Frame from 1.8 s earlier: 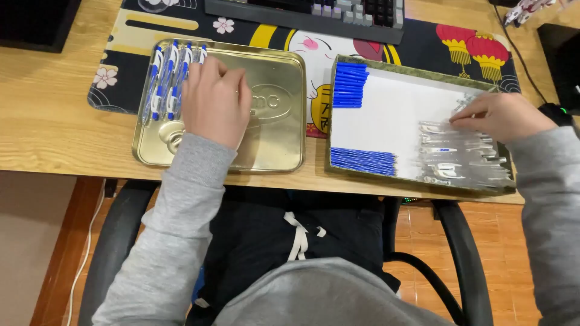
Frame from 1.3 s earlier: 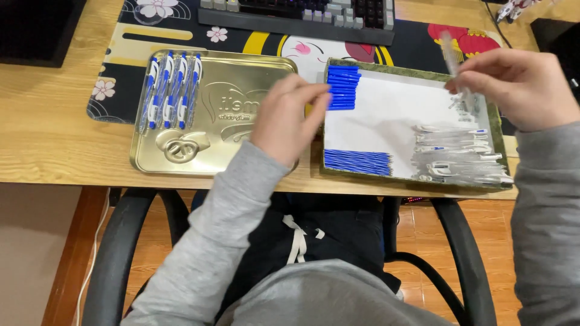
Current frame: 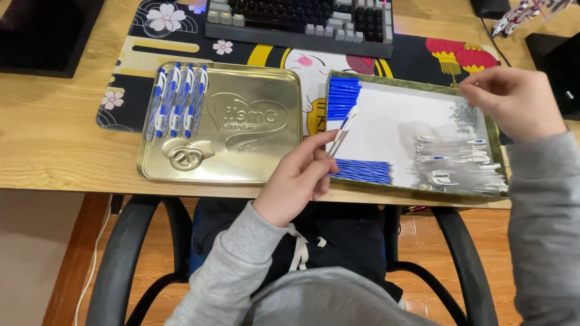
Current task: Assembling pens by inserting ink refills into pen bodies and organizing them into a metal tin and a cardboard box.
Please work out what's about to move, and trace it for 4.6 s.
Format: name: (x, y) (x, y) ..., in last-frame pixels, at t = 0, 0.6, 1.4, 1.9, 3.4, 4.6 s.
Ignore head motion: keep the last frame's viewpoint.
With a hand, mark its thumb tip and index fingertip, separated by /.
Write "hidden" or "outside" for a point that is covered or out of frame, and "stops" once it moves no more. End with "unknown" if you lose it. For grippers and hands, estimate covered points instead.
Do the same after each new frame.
clear pen barrel with white clip: (339, 139) (352, 158) (329, 154) (311, 151) (286, 168) (301, 168)
thin blue ink refill: hidden hidden (360, 165) (375, 121) hidden hidden
left hand: (327, 162)/(338, 133) (347, 164)/(355, 152) (325, 162)/(333, 152) (313, 164)/(323, 119) (312, 155)/(306, 138) (325, 154)/(327, 145)
right hand: (462, 89)/(464, 91) (387, 135)/(383, 136) (348, 163)/(352, 156) (376, 118)/(387, 61) (366, 123)/(368, 114) (346, 148)/(332, 143)

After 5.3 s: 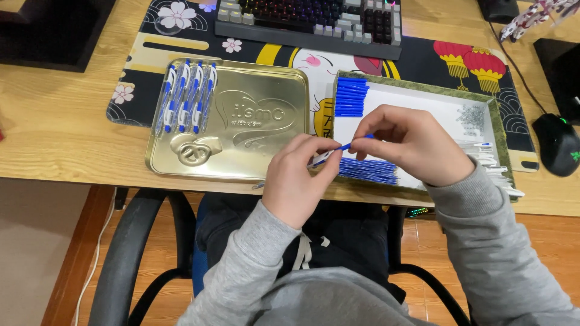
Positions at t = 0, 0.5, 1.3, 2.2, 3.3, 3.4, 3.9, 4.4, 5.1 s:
clear pen barrel with white clip: (311, 164) (312, 163) (316, 161) (316, 155) (242, 113) (240, 106) (241, 121) (215, 103) (214, 98)
left hand: (336, 154)/(339, 146) (338, 152)/(339, 143) (346, 149)/(343, 140) (338, 145)/(339, 133) (235, 89)/(227, 80) (235, 100)/(227, 92) (221, 137)/(223, 133) (210, 127)/(209, 119) (213, 118)/(212, 110)
right hand: (354, 146)/(349, 137) (359, 135)/(356, 132) (353, 143)/(349, 141) (388, 144)/(375, 143) (375, 141)/(361, 144) (375, 143)/(362, 146) (391, 139)/(376, 142) (436, 136)/(435, 131) (442, 148)/(436, 142)

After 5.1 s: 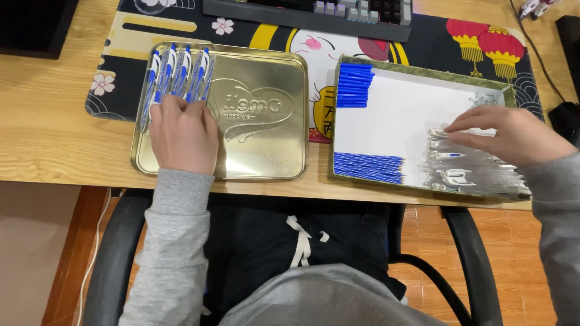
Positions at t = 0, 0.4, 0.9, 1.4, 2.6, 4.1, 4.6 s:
clear pen barrel with white clip: (458, 134) (462, 134) (415, 107) (305, 107) (277, 118) (333, 153) (321, 153)
left hand: (205, 110)/(203, 102) (203, 106)/(202, 99) (338, 132)/(332, 100) (305, 129)/(286, 126) (273, 124)/(281, 110) (344, 156)/(347, 135) (334, 154)/(338, 138)
right hand: (453, 141)/(447, 135) (452, 149)/(449, 143) (450, 100)/(453, 91) (458, 110)/(461, 103) (465, 99)/(467, 96) (357, 134)/(364, 129) (423, 114)/(430, 111)

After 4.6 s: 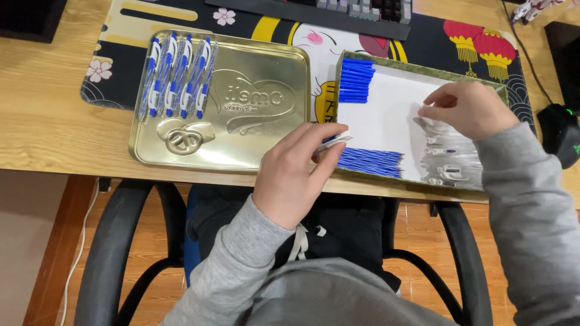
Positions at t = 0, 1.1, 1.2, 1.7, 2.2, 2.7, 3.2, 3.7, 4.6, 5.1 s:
clear pen barrel with white clip: (326, 145) (339, 146) (339, 146) (336, 144) (334, 160) (328, 155) (312, 152) (321, 157) (337, 175) (336, 185)
thin blue ink refill: hidden (372, 156) (372, 155) (404, 97) (413, 112) (416, 121) hidden hidden hidden hidden
blue pen plunger: hidden hidden hidden hidden hidden hidden hidden (355, 101) (383, 106) (390, 183)
left hand: (339, 146)/(343, 131) (351, 150)/(355, 133) (350, 151)/(354, 133) (343, 146)/(355, 130) (366, 152)/(369, 152) (359, 149)/(360, 147) (343, 144)/(343, 136) (354, 151)/(353, 143) (368, 173)/(372, 163) (368, 182)/(369, 172)
right hand: (421, 112)/(427, 109) (368, 156)/(367, 152) (368, 154)/(367, 151) (402, 106)/(408, 47) (418, 97)/(455, 67) (437, 99)/(473, 92) (362, 118)/(357, 99) (348, 132)/(348, 109) (390, 123)/(381, 95) (391, 174)/(390, 159)

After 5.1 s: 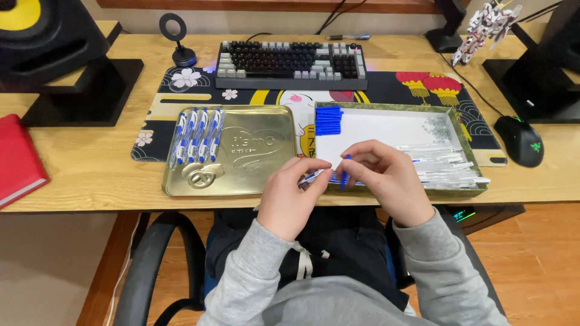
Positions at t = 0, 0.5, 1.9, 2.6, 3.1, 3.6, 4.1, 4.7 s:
clear pen barrel with white clip: (306, 179) (300, 182) (302, 182) (241, 139) (234, 125) (221, 107) (220, 114) (218, 125)
blue pen plunger: (345, 172) (353, 172) (334, 171) (249, 131) (248, 121) hidden hidden hidden
left hand: (328, 173)/(329, 166) (327, 174)/(332, 168) (329, 177)/(329, 169) (247, 141)/(246, 137) (242, 137)/(244, 138) (223, 120)/(224, 121) (227, 122)/(225, 125) (260, 128)/(257, 116)
right hand: (343, 164)/(342, 155) (332, 176)/(337, 169) (338, 170)/(340, 163) (361, 157)/(345, 142) (361, 160)/(349, 154) (357, 161)/(345, 155) (353, 164)/(340, 157) (435, 132)/(439, 134)

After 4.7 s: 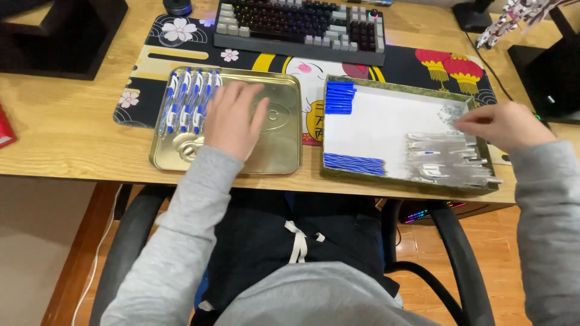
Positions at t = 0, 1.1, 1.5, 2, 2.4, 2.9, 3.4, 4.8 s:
clear pen barrel with white clip: hidden (317, 171) (331, 153) (336, 165) (337, 163) (328, 158) (330, 164) (320, 155)
thin blue ink refill: hidden hidden hidden hidden hidden hidden (361, 163) (377, 124)
left hand: (265, 102)/(262, 87) (323, 132)/(335, 140) (348, 146)/(344, 166) (362, 156)/(365, 158) (354, 159)/(356, 153) (344, 155)/(342, 147) (344, 162)/(344, 153) (337, 151)/(337, 149)
right hand: (455, 126)/(457, 128) (444, 112)/(446, 117) (439, 120)/(435, 125) (367, 158)/(363, 150) (363, 158)/(356, 154) (357, 137)/(352, 136) (348, 155)/(349, 151) (393, 108)/(414, 102)

